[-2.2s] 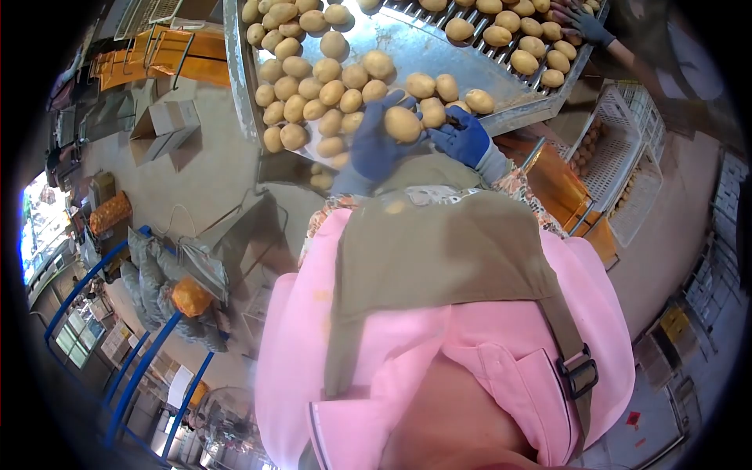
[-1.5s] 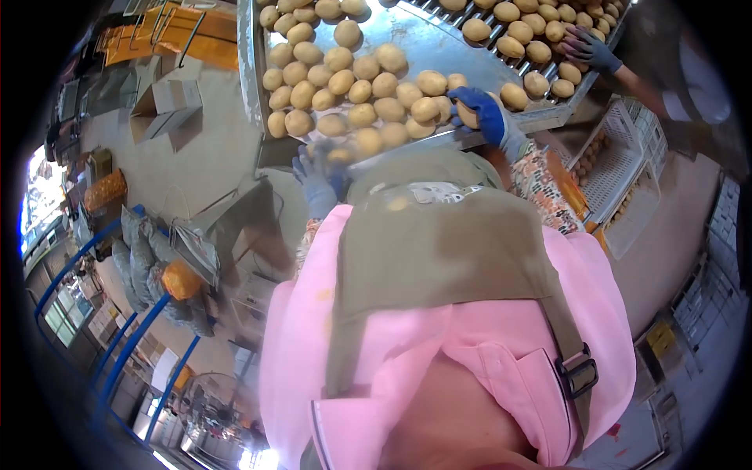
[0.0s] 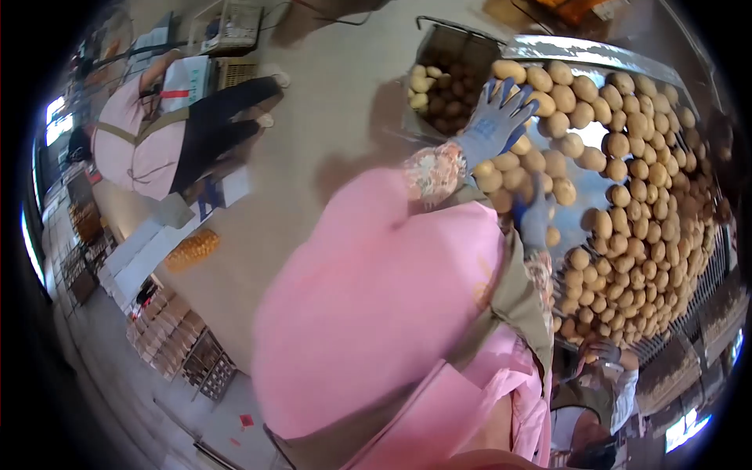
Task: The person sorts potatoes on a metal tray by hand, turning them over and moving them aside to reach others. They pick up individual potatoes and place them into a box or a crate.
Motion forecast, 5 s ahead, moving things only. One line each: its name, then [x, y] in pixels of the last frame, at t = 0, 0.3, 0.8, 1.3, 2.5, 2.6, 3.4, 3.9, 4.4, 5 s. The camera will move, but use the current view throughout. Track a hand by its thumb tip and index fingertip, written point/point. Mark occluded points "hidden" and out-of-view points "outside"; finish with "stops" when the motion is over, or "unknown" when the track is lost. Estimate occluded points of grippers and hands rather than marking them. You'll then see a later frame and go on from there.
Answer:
left hand: [523, 129]/[534, 104] [538, 159]/[551, 135] [510, 161]/[530, 144] [500, 102]/[514, 74] [472, 167]/[497, 136] [464, 144]/[485, 112] [501, 164]/[521, 158] [474, 132]/[491, 107] [498, 152]/[514, 135] [519, 180]/[534, 164]
right hand: [516, 194]/[539, 174] [548, 222]/[558, 205] [509, 198]/[516, 175] [528, 193]/[541, 184] [520, 255]/[536, 250] [521, 268]/[536, 270] [495, 233]/[504, 225] [520, 265]/[522, 260] [585, 289]/[588, 278] [533, 236]/[545, 227]

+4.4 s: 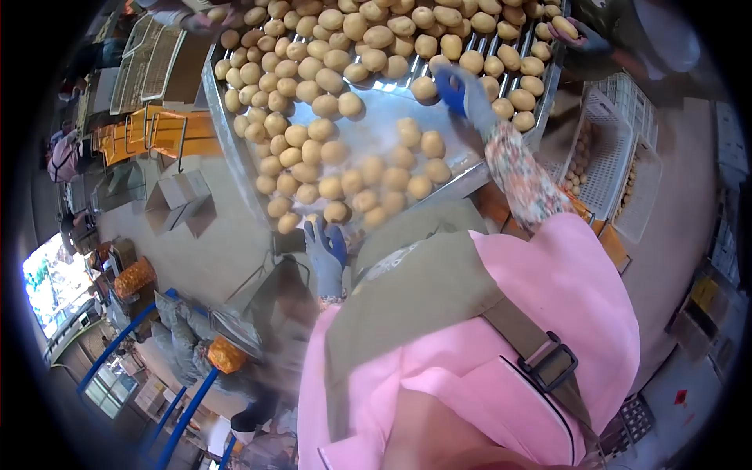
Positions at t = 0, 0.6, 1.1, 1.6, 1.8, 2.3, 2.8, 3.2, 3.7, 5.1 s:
pale yellow potato: hidden hidden hidden hidden [344, 114] [349, 126] [368, 152] [370, 171] [507, 182] hidden
left hand: [335, 230]/[319, 218] [351, 207]/[336, 193] [350, 238]/[332, 228] [356, 236]/[338, 225] [355, 231]/[338, 220] [361, 238]/[349, 230] [359, 236]/[344, 228] [356, 213]/[341, 199] [349, 227]/[339, 209] [328, 247]/[304, 245]
right hand: [448, 73]/[440, 70] [398, 178]/[390, 162] [409, 152]/[396, 144] [383, 165]/[370, 160] [348, 131]/[341, 121] [350, 143]/[334, 127] [393, 116]/[357, 126] [380, 169]/[362, 147] [495, 183]/[501, 168] [349, 199]/[337, 190]

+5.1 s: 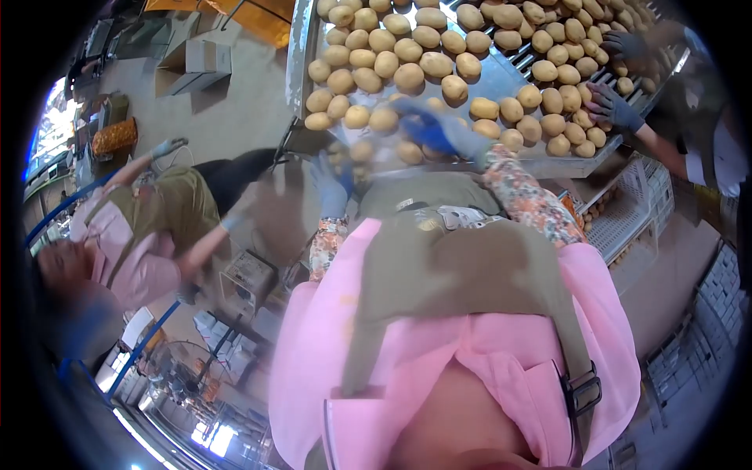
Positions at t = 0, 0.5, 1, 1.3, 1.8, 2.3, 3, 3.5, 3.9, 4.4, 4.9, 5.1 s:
left hand: [348, 164]/[323, 150] [407, 87]/[390, 63] [405, 156]/[394, 130] [345, 122]/[331, 114] [348, 179]/[335, 188] [342, 200]/[348, 209] [355, 132]/[332, 119] [361, 133]/[329, 116] [343, 78]/[307, 73] [420, 93]/[404, 62] [423, 146]/[417, 117] [422, 139]/[417, 114]
right hand: [418, 120]/[406, 106] [478, 143]/[481, 116] [445, 158]/[437, 144] [382, 170]/[367, 160] [489, 137]/[500, 106] [378, 178]/[356, 158] [454, 151]/[466, 135] [460, 57]/[458, 38] [472, 19]/[459, 20] [459, 43]/[443, 18] [522, 1]/outside outside

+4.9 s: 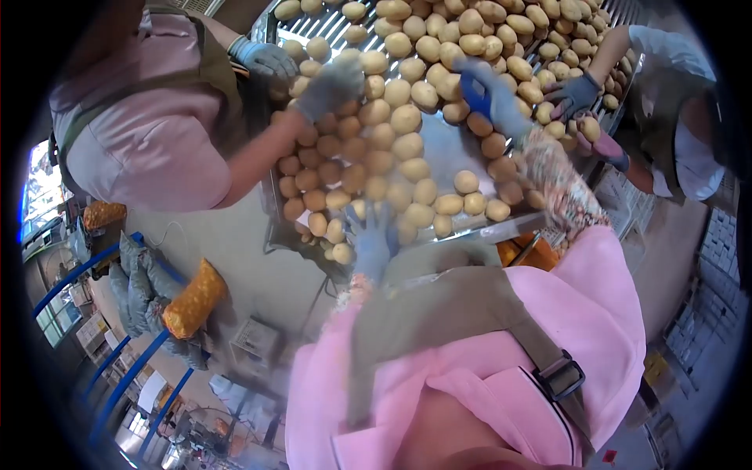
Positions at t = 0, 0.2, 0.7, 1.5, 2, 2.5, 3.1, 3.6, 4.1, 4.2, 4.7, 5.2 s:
blemished oval potato: hidden hidden [440, 54] [454, 209] [448, 243] [500, 252] hidden hidden hidden hidden hidden hidden
small yellow potato: hidden hidden hidden hidden hidden hidden [460, 209] [561, 289] hidden hidden hidden hidden
oblong yellow potato: hidden hidden hidden hidden hidden hidden hidden hidden [447, 208] [447, 208] [431, 220] [439, 213]
left hand: [394, 231]/[385, 204] [392, 227]/[384, 204] [394, 228]/[383, 201] [379, 252]/[371, 231] [422, 208]/[419, 186] [373, 249]/[368, 228] [380, 230]/[377, 211] [354, 237]/[337, 218] [385, 245]/[364, 216] [378, 250]/[357, 223] [335, 248]/[312, 239] [395, 214]/[397, 195]
right hand: [468, 75]/[459, 66] outside [432, 58]/[437, 42] [451, 216]/[450, 192] [453, 235]/[445, 234] [500, 254]/[496, 234] [450, 217]/[449, 203] [556, 286]/[562, 282] [444, 240]/[449, 215] [411, 242]/[422, 214] [438, 230]/[424, 211] [448, 209]/[421, 213]

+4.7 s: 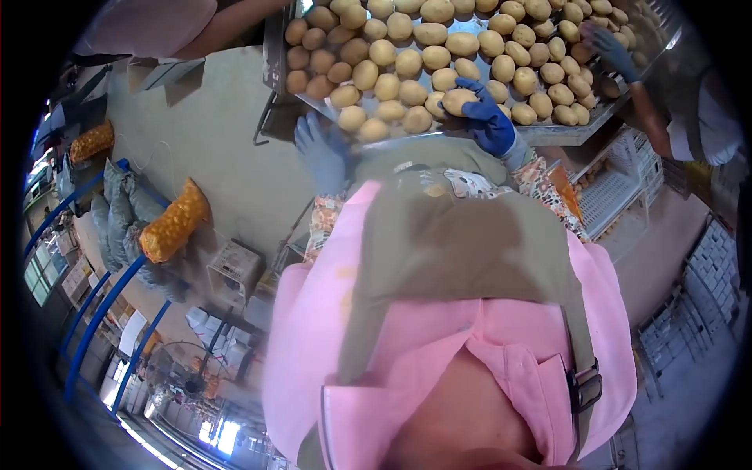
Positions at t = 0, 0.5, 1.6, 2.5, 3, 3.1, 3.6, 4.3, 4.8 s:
oblong yellow potato: [459, 102] [468, 98] [427, 111] hidden hidden hidden hidden hidden hidden
round tan potato: hidden hidden hidden [509, 115] [556, 170] [557, 164] [493, 105] [409, 115] [464, 104]
left hand: [340, 126]/[314, 112] [415, 98]/[421, 77] [448, 127]/[433, 94] [435, 94]/[433, 75] [358, 135]/[348, 112] [369, 125]/[356, 96] [431, 122]/[432, 88] [337, 108]/[313, 92] [374, 141]/[363, 112]
right hand: [472, 102]/[455, 86] [483, 87]/[451, 89] [453, 86]/[432, 95] [507, 116]/[506, 94] [553, 170]/[558, 161] [544, 161]/[565, 155] [479, 117]/[496, 89] [415, 135]/[403, 106] [457, 125]/[455, 85]

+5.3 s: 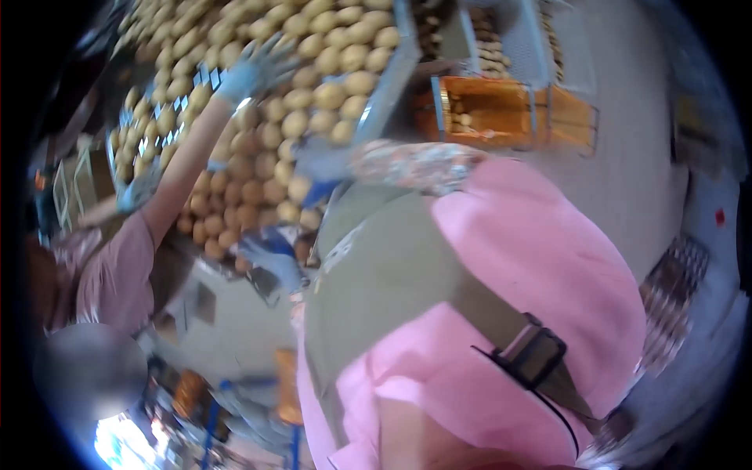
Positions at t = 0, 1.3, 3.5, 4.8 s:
left hand: [267, 226]/[244, 231] [313, 163]/[292, 149] [308, 282]/[289, 286] [308, 225]/[278, 232]
right hand: [300, 168]/[303, 162] [340, 172]/[325, 143] [328, 108]/[315, 86] [282, 205]/[281, 200]

